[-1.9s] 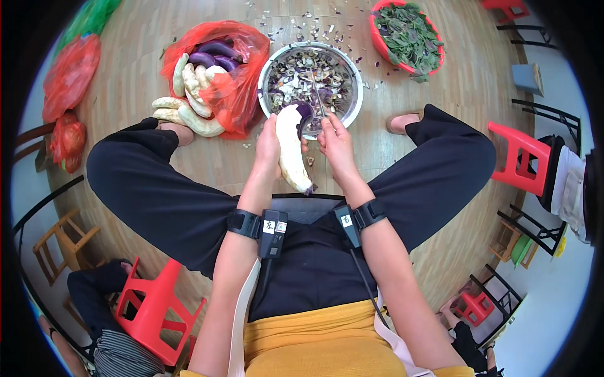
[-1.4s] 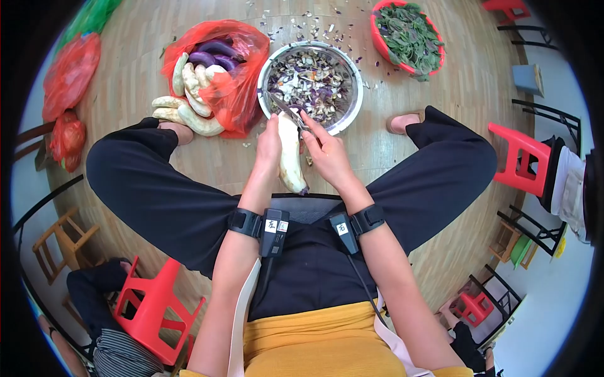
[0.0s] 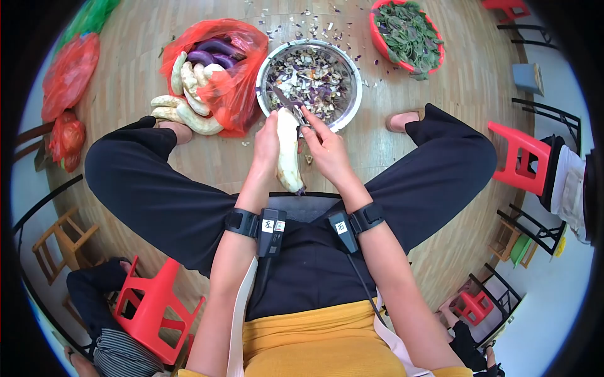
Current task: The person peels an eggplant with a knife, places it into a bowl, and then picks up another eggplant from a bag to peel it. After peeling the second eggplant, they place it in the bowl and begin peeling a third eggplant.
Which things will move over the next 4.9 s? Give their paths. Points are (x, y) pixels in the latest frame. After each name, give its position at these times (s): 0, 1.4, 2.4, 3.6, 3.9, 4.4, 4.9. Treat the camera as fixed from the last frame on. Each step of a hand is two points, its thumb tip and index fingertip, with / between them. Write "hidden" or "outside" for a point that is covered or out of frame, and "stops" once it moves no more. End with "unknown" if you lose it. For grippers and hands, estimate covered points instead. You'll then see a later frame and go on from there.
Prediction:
left hand: (272, 113)/(292, 121) (281, 115)/(294, 123) (278, 115)/(291, 123) (283, 118)/(285, 118) stops

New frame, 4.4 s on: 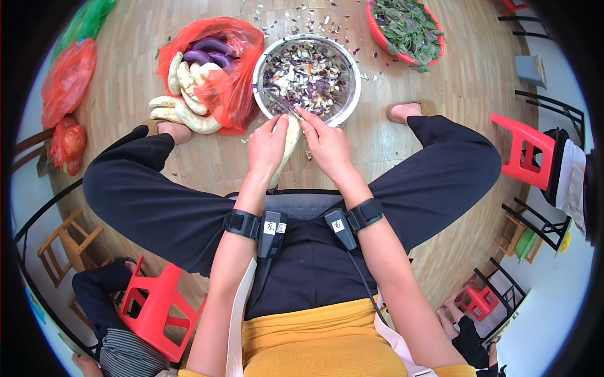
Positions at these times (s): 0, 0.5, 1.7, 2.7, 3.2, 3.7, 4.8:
paring knife with orange handle: (294, 114) (298, 115) (303, 114) (323, 104) (297, 117) (315, 108) (309, 111)
right hand: (305, 126)/(300, 112) (307, 123)/(306, 105) (309, 123)/(308, 112) (326, 109)/(326, 99) (309, 128)/(306, 115) (316, 118)/(313, 111) (314, 117)/(309, 114)

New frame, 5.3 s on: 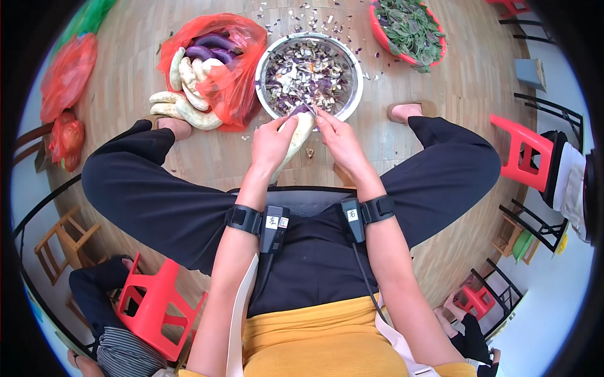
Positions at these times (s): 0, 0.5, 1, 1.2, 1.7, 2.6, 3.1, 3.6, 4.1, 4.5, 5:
mostly peeled eggplant: (295, 141) (297, 140) (293, 138) (289, 142) (295, 142) (290, 137) (291, 139) (284, 138) (285, 141) (290, 142) (285, 139)
paring knife with orange handle: (313, 111) (315, 107) (337, 105) (309, 111) (310, 108) (333, 103) (311, 108) (317, 109) (304, 112) (305, 109) (333, 116)
left hand: (292, 120)/(287, 120) (295, 119)/(290, 120) (288, 115)/(291, 119) (283, 115)/(284, 120) (293, 119)/(288, 120) (286, 114)/(293, 121) (285, 115)/(285, 121) (271, 109)/(288, 117) (271, 110)/(291, 117) (275, 113)/(293, 119) (272, 109)/(294, 115)
right hand: (318, 120)/(316, 110) (320, 115)/(318, 111) (339, 109)/(330, 108) (315, 120)/(314, 107) (316, 117)/(313, 109) (335, 108)/(333, 101) (315, 118)/(314, 109) (320, 114)/(313, 106) (309, 122)/(308, 109) (312, 119)/(311, 105) (339, 113)/(326, 113)

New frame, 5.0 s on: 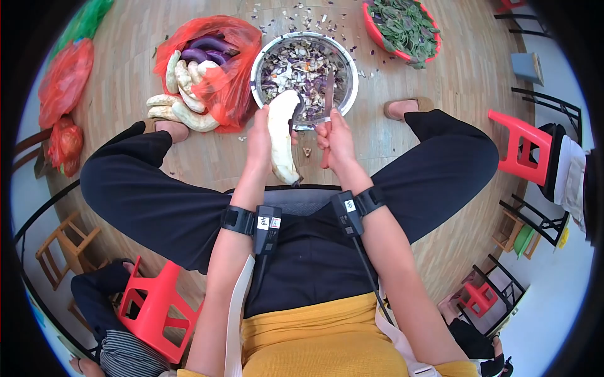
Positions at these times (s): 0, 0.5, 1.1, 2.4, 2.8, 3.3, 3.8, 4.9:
paring knife with orange handle: (327, 113) (299, 107) (301, 105) (301, 107) (306, 106) (303, 109) (301, 110) (307, 114)
right hand: (334, 110)/(321, 111) (304, 117)/(302, 102) (306, 114)/(304, 106) (307, 116)/(305, 106) (309, 114)/(306, 104) (308, 116)/(307, 105) (306, 116)/(302, 108) (314, 109)/(303, 111)

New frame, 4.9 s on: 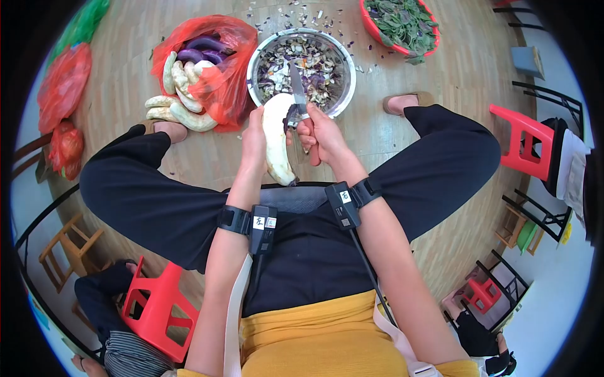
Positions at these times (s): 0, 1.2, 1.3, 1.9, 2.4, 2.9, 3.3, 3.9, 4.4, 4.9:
paring knife with orange handle: (303, 111) (312, 109) (315, 109) (314, 112) (320, 116) (315, 109) (321, 106) (315, 111) stops
right hand: (309, 106)/(299, 108) (320, 102)/(316, 120) (323, 102)/(319, 120) (323, 103)/(312, 121) (322, 114)/(316, 121) (312, 109)/(318, 96) (315, 108)/(323, 92) (305, 114)/(314, 107) (303, 122)/(304, 123) (303, 119)/(302, 119)

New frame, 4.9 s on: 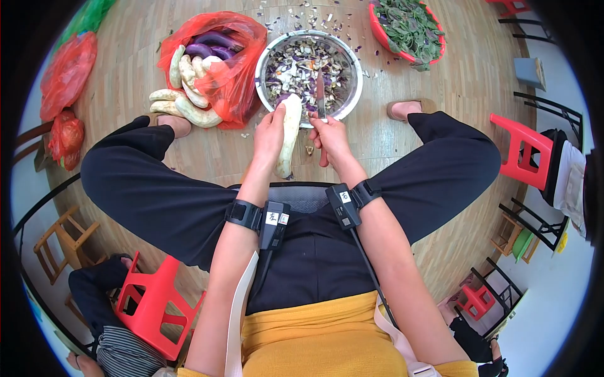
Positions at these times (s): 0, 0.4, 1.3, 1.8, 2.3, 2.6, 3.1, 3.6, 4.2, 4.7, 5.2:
paring knife with orange handle: (322, 115) (321, 111) (329, 109) (331, 100) (307, 99) (282, 115) (280, 119) (287, 109) (277, 123) stops
right hand: (312, 119)/(310, 120) (313, 114)/(311, 117) (320, 112)/(328, 103) (328, 102)/(337, 88) (312, 110)/(311, 91) (299, 126)/(295, 109) (293, 129)/(290, 112) (300, 120)/(295, 107) (291, 132)/(286, 115) stops

